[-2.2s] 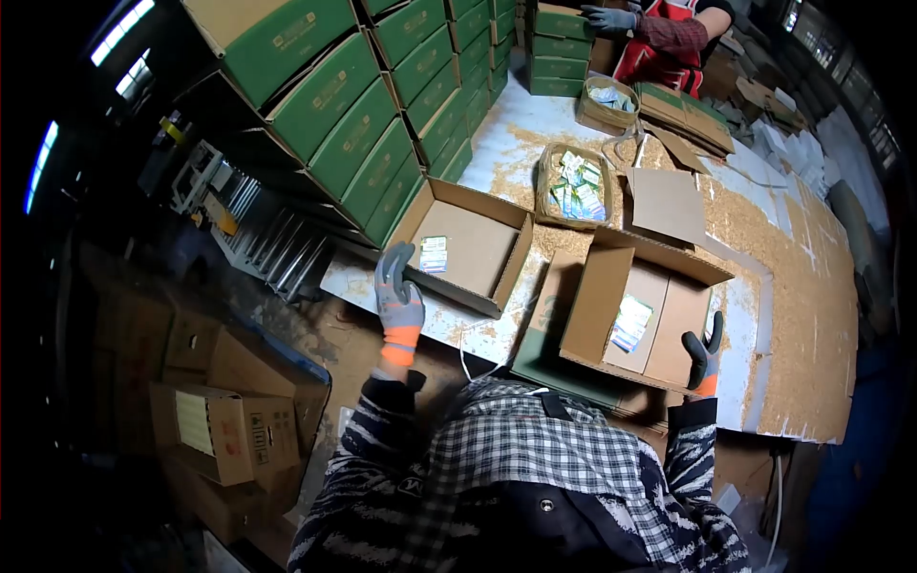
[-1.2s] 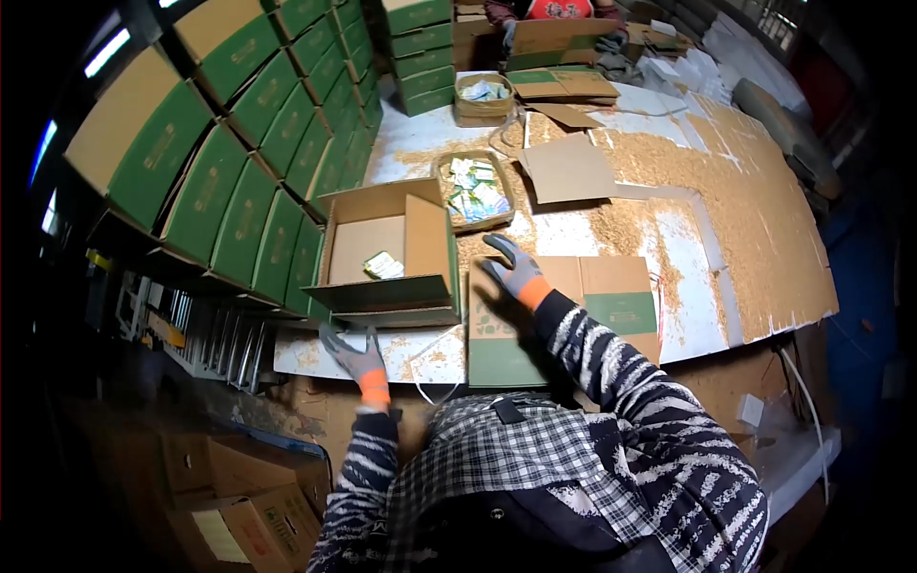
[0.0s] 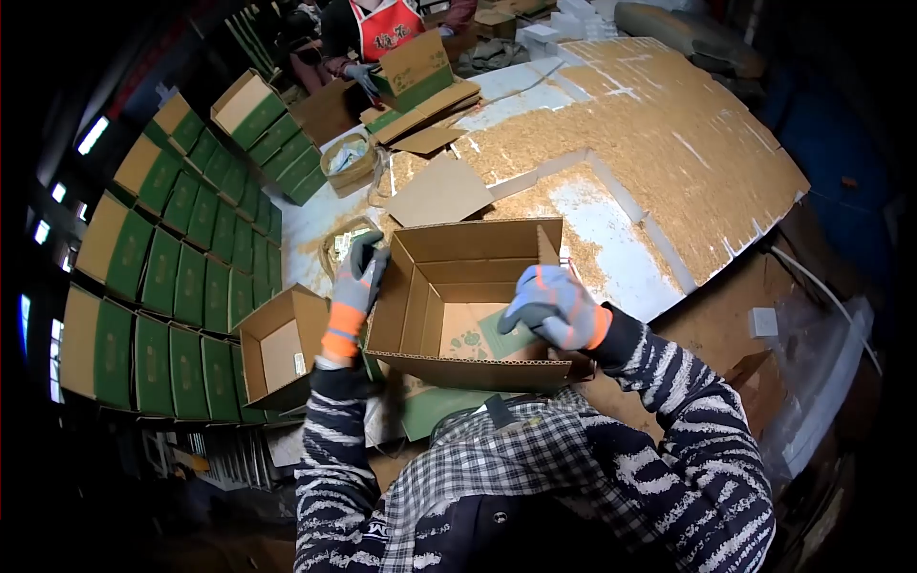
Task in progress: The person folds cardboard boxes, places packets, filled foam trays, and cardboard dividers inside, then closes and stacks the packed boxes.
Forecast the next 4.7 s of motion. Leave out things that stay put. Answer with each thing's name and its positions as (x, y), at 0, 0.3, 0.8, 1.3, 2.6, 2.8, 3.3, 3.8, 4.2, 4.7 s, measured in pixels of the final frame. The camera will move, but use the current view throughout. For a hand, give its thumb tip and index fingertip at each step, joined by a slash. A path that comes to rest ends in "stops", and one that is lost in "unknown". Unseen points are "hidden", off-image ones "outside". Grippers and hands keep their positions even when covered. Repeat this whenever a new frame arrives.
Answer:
green and brown cardboard box: (470, 304) (491, 300) (514, 237) (543, 264) (471, 289) (467, 281) (452, 286) (452, 286) (452, 286) (482, 303)
filled white foam tray: hidden hidden hidden (682, 250) (481, 298) (481, 301) (481, 301) (481, 301) hidden hidden
cardboard divider sheet: (440, 193) (440, 193) (440, 193) (440, 193) (440, 193) (440, 193) (459, 203) (515, 243) (492, 287) (492, 287)
small green and white packet: hidden hidden hidden hidden hidden hidden hidden (364, 261) (454, 313) (474, 305)
left hand: (383, 248)/(383, 235) (454, 319)/(467, 304) (386, 305)/(379, 273) (465, 346)/(468, 343) (409, 314)/(395, 278) (407, 312)/(394, 273) (379, 273)/(372, 266) (374, 259)/(370, 258) (436, 326)/(445, 316) (463, 330)/(442, 312)
right hand: (528, 331)/(512, 324) (499, 361)/(481, 302) (546, 268)/(541, 242) (705, 265)/(734, 284) (542, 297)/(545, 268) (488, 244)/(493, 238) (497, 202)/(497, 193) (492, 312)/(484, 301) (455, 362)/(444, 357) (522, 308)/(529, 265)

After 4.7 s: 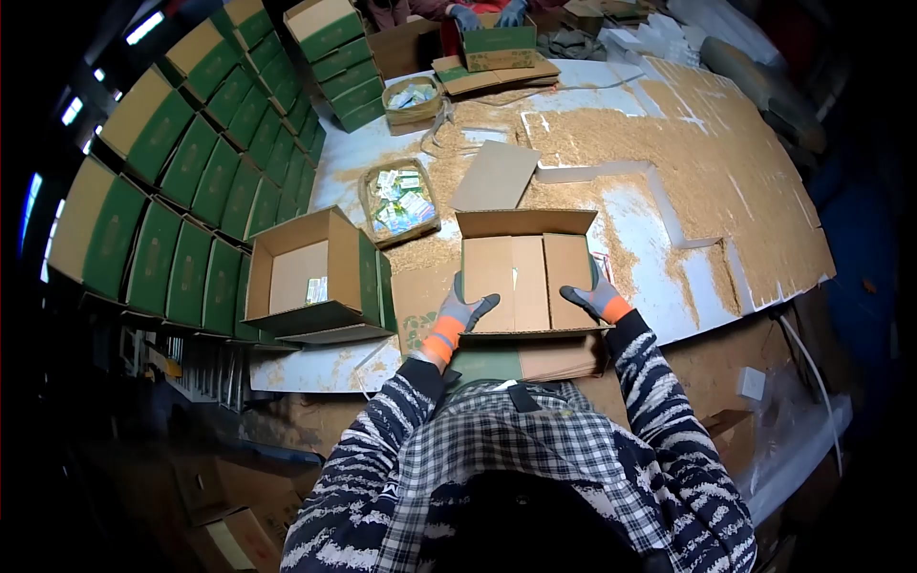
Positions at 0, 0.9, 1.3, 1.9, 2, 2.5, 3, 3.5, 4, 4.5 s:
green and brown cardboard box: (526, 278) (276, 269) (290, 262) hidden hidden hidden hidden hidden hidden hidden
left hand: (498, 299)/(479, 276) (281, 340)/(266, 336) (293, 348)/(272, 350) (689, 306)/(683, 270) (745, 338)/(765, 311) (820, 327)/(832, 310) (842, 330)/(850, 322) (839, 308)/(841, 298) (825, 305)/(822, 300) (803, 317)/(799, 312)
right hand: (562, 294)/(577, 255) (312, 269)/(338, 237) (513, 381)/(517, 357) (713, 454)/(718, 441) (727, 438)/(733, 424) (736, 469)/(730, 473) (775, 435)/(768, 439) (830, 346)/(832, 340) (826, 350)/(827, 344) (803, 354)/(802, 346)

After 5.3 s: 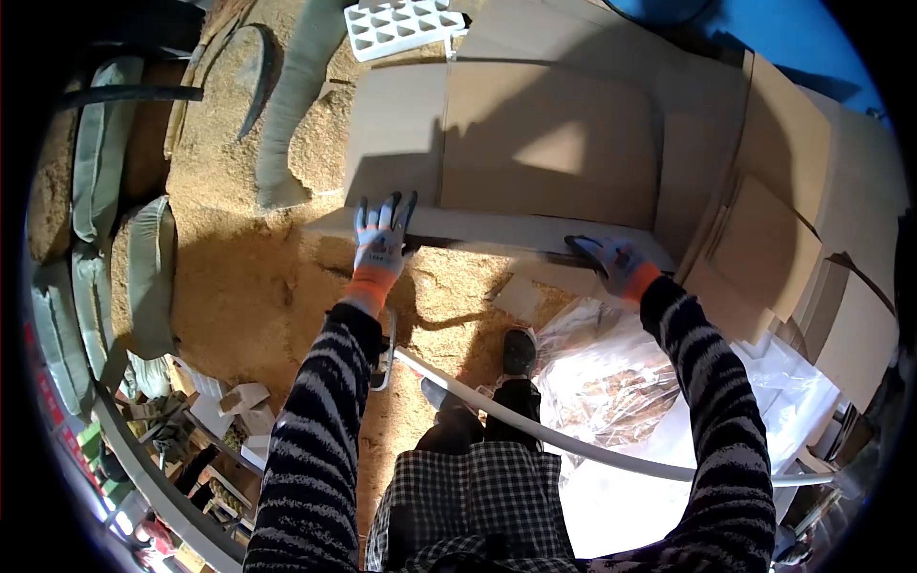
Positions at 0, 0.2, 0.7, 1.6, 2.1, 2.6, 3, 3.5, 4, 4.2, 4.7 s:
bundle of cardboard divider sheets: (494, 236) (497, 220) (508, 179) (489, 244) (451, 274) (424, 278) (402, 335) (197, 411) hidden hidden outside
left hand: (419, 246)/(417, 193) (432, 218)/(421, 173) (446, 163)/(442, 122) (422, 240)/(421, 214) (414, 266)/(423, 255) (397, 271)/(407, 264) (359, 331)/(366, 316) (196, 432)/(176, 404) unknown
right hand: (599, 268)/(576, 239) (598, 238)/(581, 213) (579, 172)/(580, 139) (583, 280)/(575, 257) (548, 355)/(551, 331) (507, 258)/(489, 231) (542, 229)/(519, 192) (351, 457)/(308, 409) unknown

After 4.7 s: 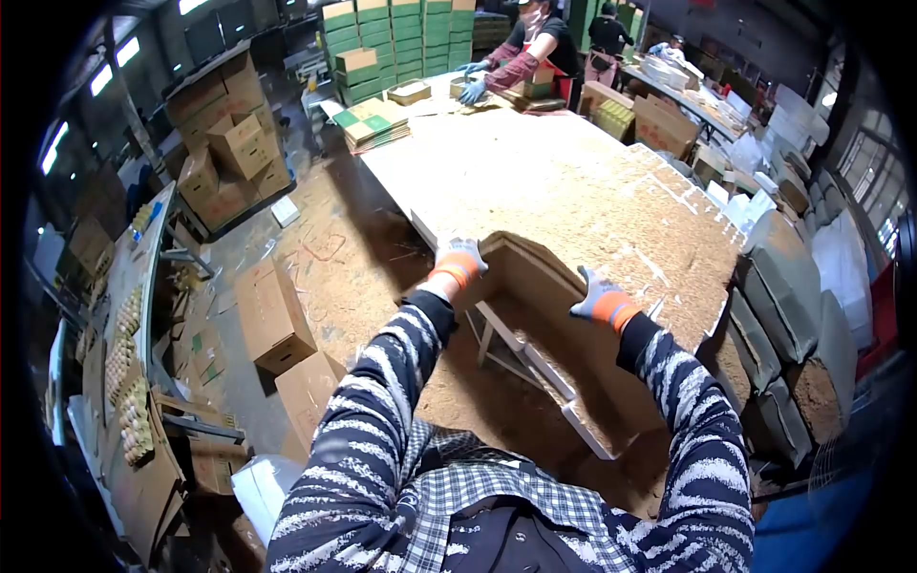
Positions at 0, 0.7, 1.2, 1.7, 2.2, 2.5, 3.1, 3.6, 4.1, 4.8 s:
bundle of cardboard divider sheets: (527, 286) (475, 219) (388, 165) (379, 153) (386, 159) (380, 129) (359, 108) (387, 126) (441, 94) (441, 94)
left hand: (483, 264)/(472, 248) (403, 213)/(422, 200) (349, 138)/(346, 136) (357, 162)/(355, 151) (356, 148)/(366, 133) (353, 105)/(374, 94) (344, 92)/(359, 91) (379, 110)/(388, 112) (359, 114)/(357, 114) (390, 117)/(403, 107)
right hand: (572, 312)/(583, 270) (538, 214)/(517, 199) (431, 158)/(416, 153) (378, 147)/(384, 125) (396, 149)/(402, 144) (392, 120)/(397, 117) (411, 112)/(420, 118) (383, 99)/(390, 103) (413, 110)/(432, 114) (356, 131)/(373, 125)

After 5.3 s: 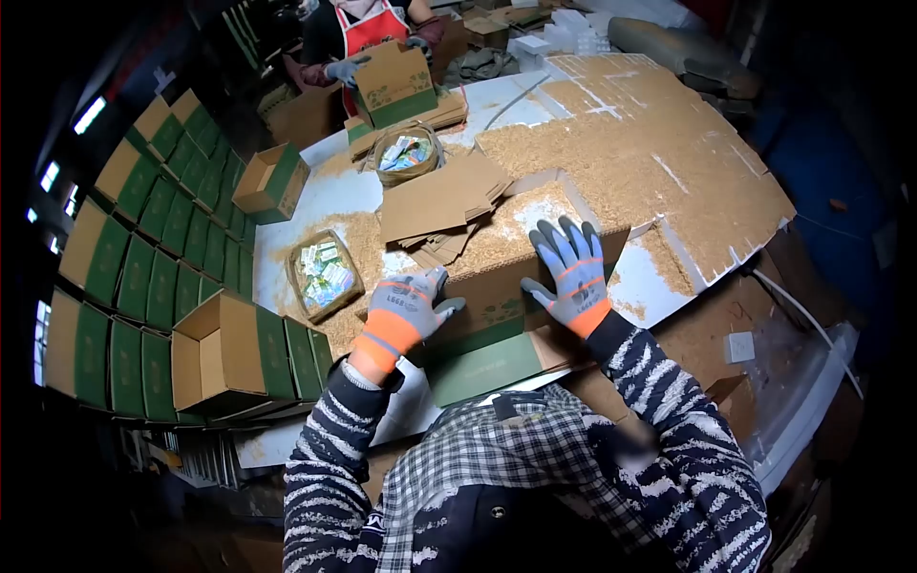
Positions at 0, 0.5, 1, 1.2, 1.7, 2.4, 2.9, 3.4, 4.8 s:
green and brown cardboard box: (494, 304) (538, 301) (535, 302) (523, 255) (518, 279) (512, 276) (531, 308) (507, 281) (515, 280)
filled white foam tray: (698, 241) (698, 241) (698, 241) (698, 241) (698, 241) (619, 169) (502, 259) (511, 291) (511, 291)
cardboard divider sheet: hidden hidden hidden hidden hidden hidden hidden (417, 198) (442, 205)
left hand: (454, 305)/(435, 278) (486, 264)/(489, 250) (432, 259)/(439, 243) (395, 281)/(396, 263) (515, 333)/(518, 320) (454, 273)/(429, 258) (447, 287)/(423, 261) (453, 298)/(426, 272) (336, 299)/(333, 290)
right hand: (533, 280)/(536, 239) (537, 342)/(535, 330) (551, 323)/(524, 283) (577, 267)/(577, 227) (622, 237)/(639, 240) (664, 214)/(664, 189) (555, 246)/(546, 203) (509, 242)/(512, 228) (477, 213)/(466, 211)

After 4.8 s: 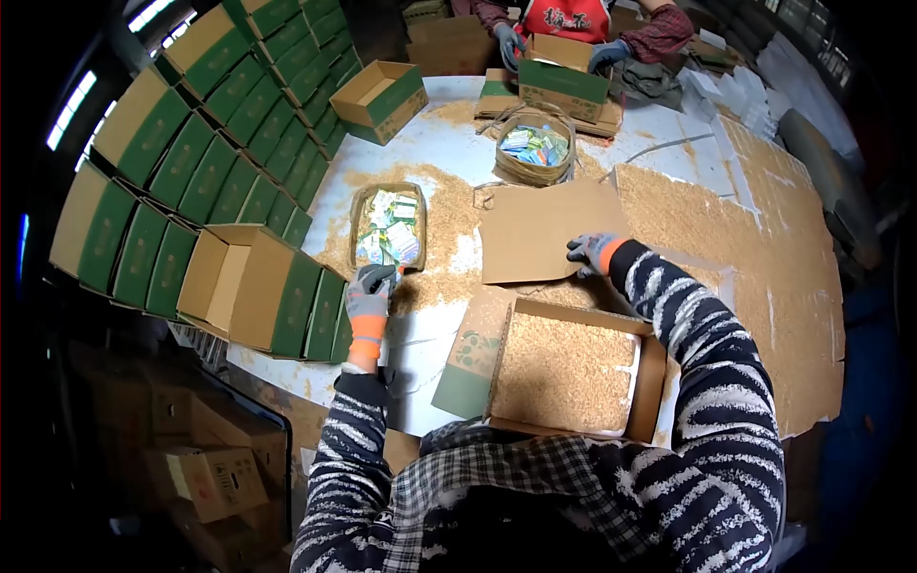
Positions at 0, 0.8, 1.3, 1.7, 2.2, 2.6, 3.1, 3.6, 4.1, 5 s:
green and brown cardboard box: (576, 372) (576, 372) (539, 372) (281, 232) (215, 275) (216, 266) stops
green and brown cardboard box: (476, 355) (476, 355) (476, 355) (476, 355) (476, 355) (541, 374) (573, 374) (582, 378) (592, 382) (587, 366)
cardboard divider sheet: (549, 232) (582, 387) hidden hidden hidden hidden hidden hidden hidden hidden
left hand: (386, 281)/(388, 270) (481, 366)/(481, 330) (480, 362)/(474, 332) (177, 333)/(166, 319) (215, 325)/(210, 315) (433, 392)/(429, 359) (547, 377)/(548, 336) unknown
right hand: (580, 262)/(570, 252) (668, 385)/(686, 344) (598, 387)/(616, 344) (369, 291)/(361, 253) (253, 298)/(264, 251) (513, 385)/(540, 347) (645, 363)/(672, 325) unknown

